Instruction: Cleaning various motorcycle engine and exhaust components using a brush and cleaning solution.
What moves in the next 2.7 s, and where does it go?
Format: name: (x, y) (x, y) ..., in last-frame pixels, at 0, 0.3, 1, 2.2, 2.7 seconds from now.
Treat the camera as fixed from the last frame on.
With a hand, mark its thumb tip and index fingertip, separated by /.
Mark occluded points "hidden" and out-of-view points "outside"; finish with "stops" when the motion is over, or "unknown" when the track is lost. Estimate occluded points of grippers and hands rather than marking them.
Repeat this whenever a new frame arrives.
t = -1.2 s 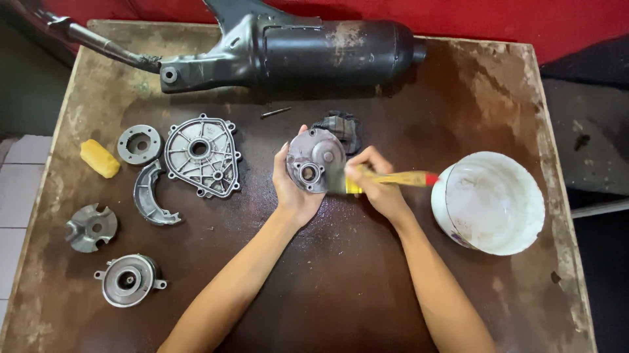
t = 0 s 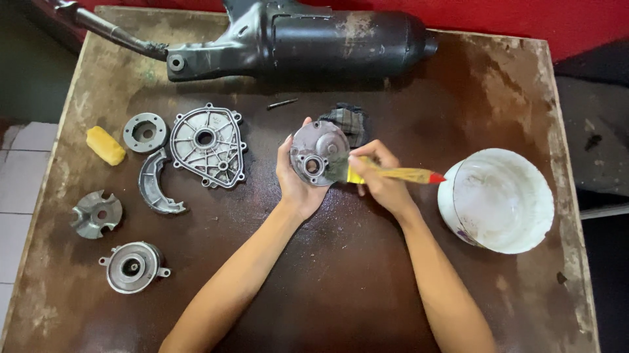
round gray metal gear cover: (319, 153) (320, 154) (320, 154) (275, 169) (44, 312)
yellow paintbrush with red tip: (385, 174) (389, 171) (388, 170) (357, 184) (192, 276)
left hand: (289, 137)/(312, 117) (289, 137)/(312, 117) (290, 137)/(314, 117) (242, 151)/(265, 128) outside
right hand: (355, 159)/(356, 157) (356, 158)/(357, 155) (361, 153)/(363, 150) (327, 171)/(324, 167) (143, 290)/(146, 281)

